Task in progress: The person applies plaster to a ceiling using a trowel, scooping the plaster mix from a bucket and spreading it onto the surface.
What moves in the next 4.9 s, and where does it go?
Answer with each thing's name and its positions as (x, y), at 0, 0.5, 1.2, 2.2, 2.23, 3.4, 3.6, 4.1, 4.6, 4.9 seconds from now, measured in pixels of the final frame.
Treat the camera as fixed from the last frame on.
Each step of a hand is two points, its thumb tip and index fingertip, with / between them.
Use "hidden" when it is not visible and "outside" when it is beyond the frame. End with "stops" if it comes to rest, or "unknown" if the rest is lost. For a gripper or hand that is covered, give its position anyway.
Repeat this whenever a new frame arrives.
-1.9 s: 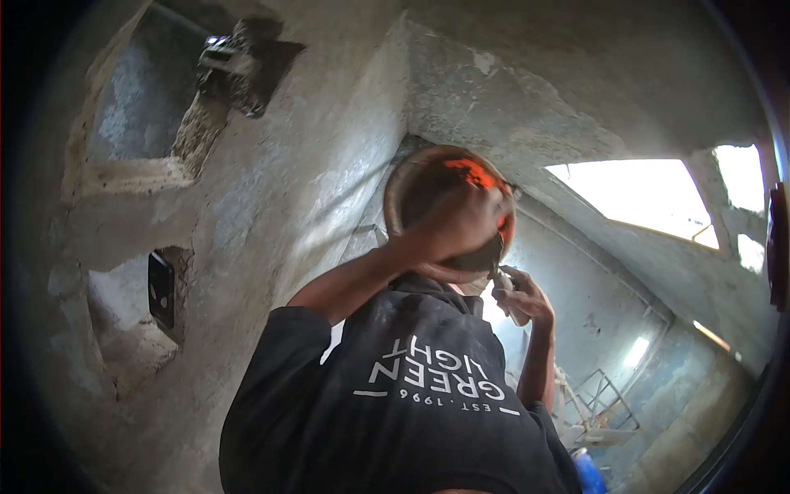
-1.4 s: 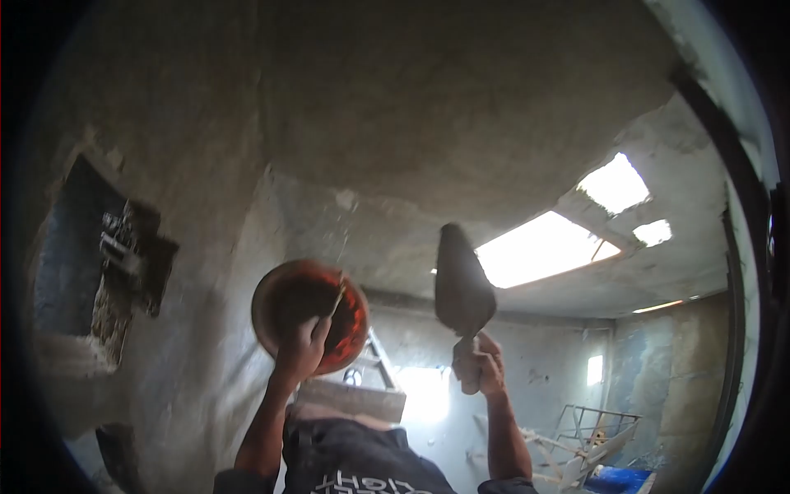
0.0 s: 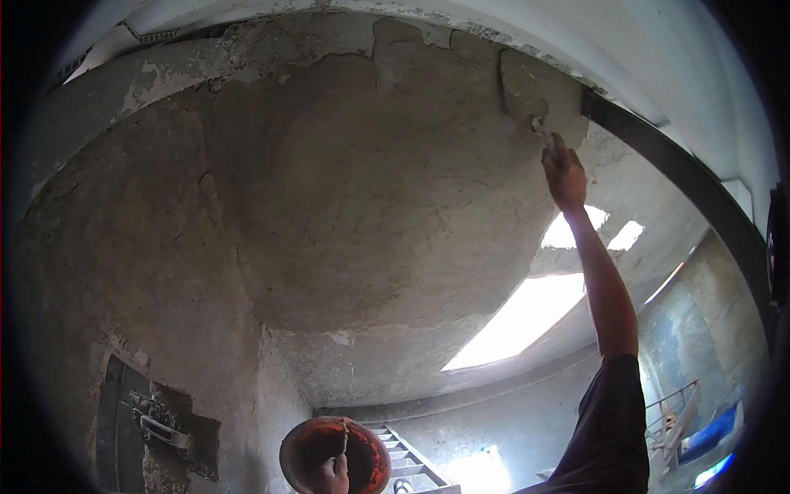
orange plaster bucket: (334, 458) (345, 462) (345, 467) (335, 469) (335, 469) (337, 465) (336, 467) (331, 471) stops
pointed plastering trowel: (528, 101) (497, 85) (492, 85) (395, 100) (394, 101) (524, 103) (531, 121) (377, 99) (452, 109) (472, 106)
left hand: (341, 456)/(342, 462) (352, 461)/(353, 468) (353, 467)/(352, 474) (338, 469)/(340, 480) (338, 469)/(339, 480) (350, 468)/(350, 474) (348, 469)/(348, 476) (338, 472)/(341, 480) stops
right hand: (544, 155)/(552, 132) (524, 134)/(530, 109) (520, 137)/(527, 112) (415, 157)/(429, 139) (414, 160)/(426, 142) (545, 150)/(552, 130) (528, 168)/(542, 155) (407, 151)/(422, 131) (445, 158)/(464, 145) (459, 158)/(477, 144)

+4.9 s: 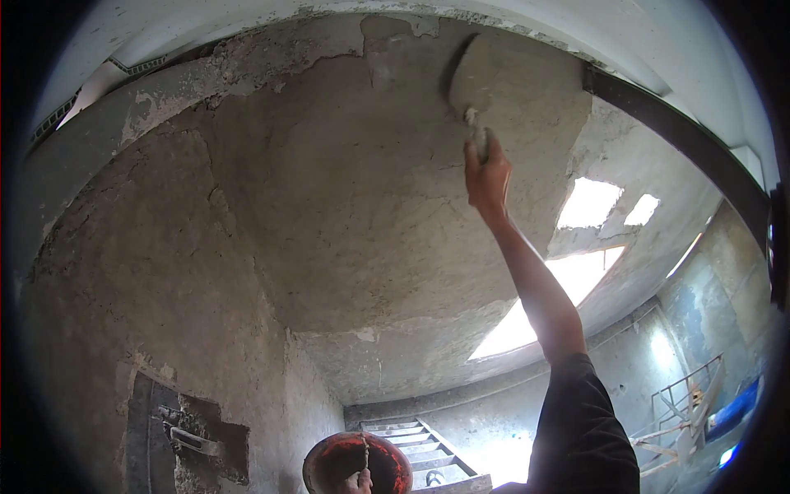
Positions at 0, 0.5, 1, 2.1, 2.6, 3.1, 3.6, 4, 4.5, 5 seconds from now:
pointed plastering trowel: (470, 93) (485, 86) (483, 87) (481, 87) (487, 96) (446, 115) (418, 134) (454, 91) (478, 92) (407, 352)
right hand: (463, 146)/(480, 130) (473, 137)/(489, 126) (476, 137)/(489, 123) (477, 139)/(491, 125) (480, 149)/(492, 135) (466, 171)/(474, 150) (456, 183)/(462, 160) (472, 140)/(484, 127) (469, 142)/(482, 131) (442, 387)/(432, 378)

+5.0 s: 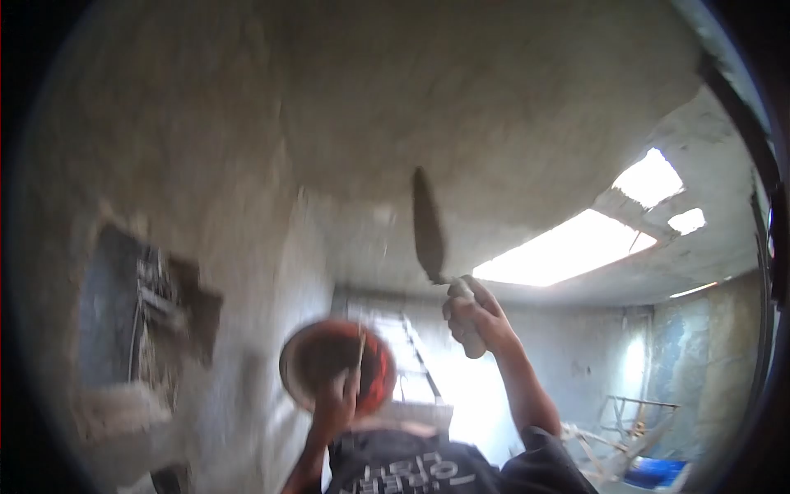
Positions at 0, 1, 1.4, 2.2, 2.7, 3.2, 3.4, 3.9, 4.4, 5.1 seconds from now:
orange plaster bucket: (337, 368) (396, 383) (395, 387) (427, 402) (429, 398) (396, 381) (391, 376) (391, 372) (392, 367) (390, 365)
pointed plastering trowel: (432, 247) (449, 401) (449, 404) (456, 389) (432, 406) (457, 355) (516, 265) outside outside outside
left hand: (356, 376)/(355, 389) (339, 390)/(340, 401) (349, 401)/(346, 415) (390, 397)/(382, 398) (391, 389)/(381, 391) (349, 387)/(340, 388) (340, 389)/(339, 404) (339, 384)/(344, 396) (339, 383)/(340, 390) (337, 383)/(337, 389)
right hand: (459, 302)/(450, 287) (452, 410)/(453, 411) (455, 409)/(463, 405) (469, 393)/(468, 392) (455, 407)/(451, 402) (489, 382)/(481, 375) (533, 317)/(526, 309) (659, 60)/(664, 39) (653, 36)/(654, 11) (623, 33)/(627, 7)

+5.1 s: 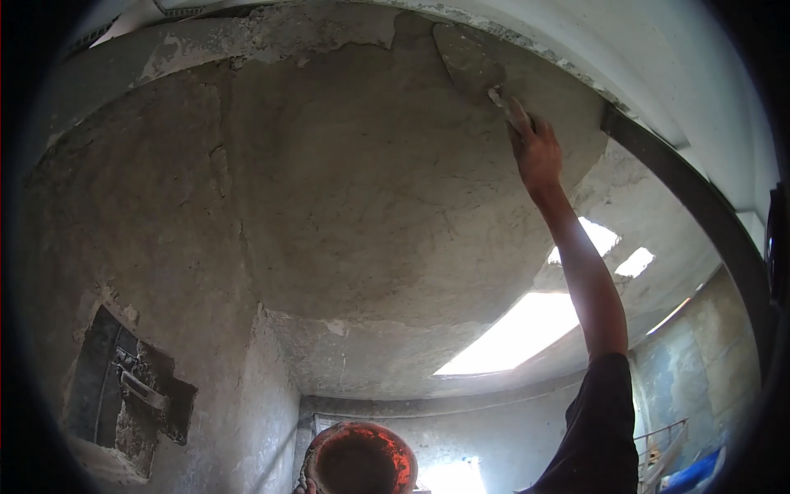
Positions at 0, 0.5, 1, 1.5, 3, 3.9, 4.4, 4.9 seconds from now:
pointed plastering trowel: (478, 75) (521, 95) (536, 115) (394, 102) (534, 113) (491, 95) (351, 68) (497, 104)
left hand: (308, 480)/(309, 486) (307, 480)/(303, 481) (306, 486)/(299, 485) (296, 490)/(295, 492) (308, 486)/outside (285, 484)/(287, 490) (274, 473)/(272, 476) (275, 467)/(268, 466)
right hand: (515, 129)/(514, 103) (542, 146)/(549, 122) (528, 167)/(546, 149) (433, 157)/(445, 132) (536, 162)/(549, 143) (475, 140)/(498, 131) (353, 127)/(375, 105) (483, 144)/(503, 136)

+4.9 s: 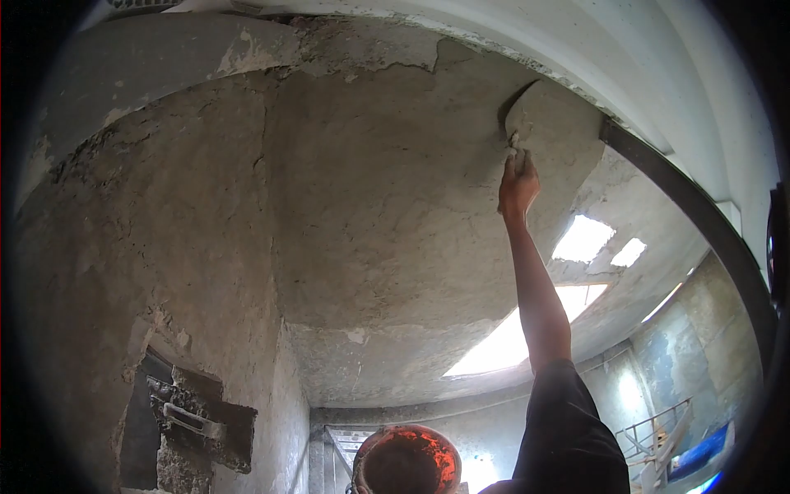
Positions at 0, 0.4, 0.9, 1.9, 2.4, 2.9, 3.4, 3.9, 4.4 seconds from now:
orange plaster bucket: (406, 463) (406, 466) (406, 465) (407, 470) (424, 469) (437, 472) (429, 473) (423, 472) (399, 467)
pointed plastering trowel: (521, 123) (453, 120) (465, 129) (420, 413) (449, 485) (442, 479) (420, 487) (413, 491) (443, 446)
left hand: (321, 479)/(310, 480) (317, 478)/(302, 477) (324, 468)/(304, 465) (364, 490)/(365, 493) (384, 468)/(372, 480) (416, 464)/(406, 468) (402, 470)/(388, 476) (389, 473)/(377, 484) (364, 473)/(356, 484)
right hand: (511, 159)/(525, 151) (467, 177)/(477, 156) (478, 179)/(489, 159) (452, 425)/(458, 433) (487, 483)/(484, 474) (471, 476)/(465, 470) (445, 478)/(439, 476) outside/(434, 490) (473, 463)/(463, 455)

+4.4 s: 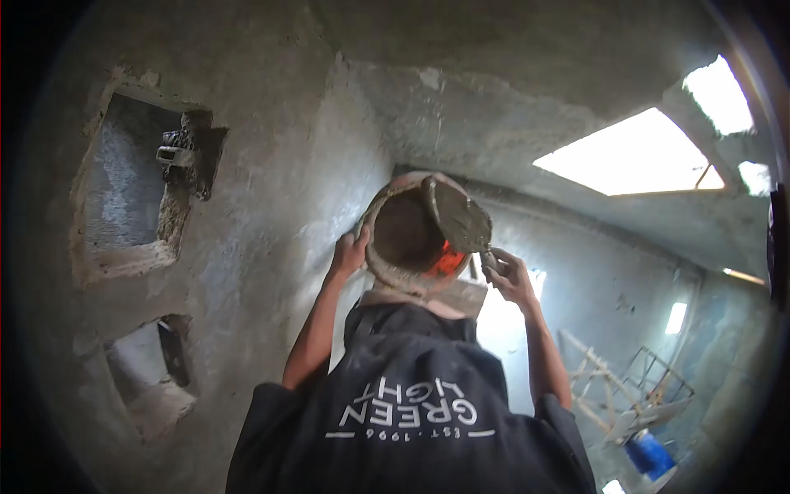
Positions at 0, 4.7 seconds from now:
left hand: (368, 228)/(363, 241) (361, 252)/(354, 248)

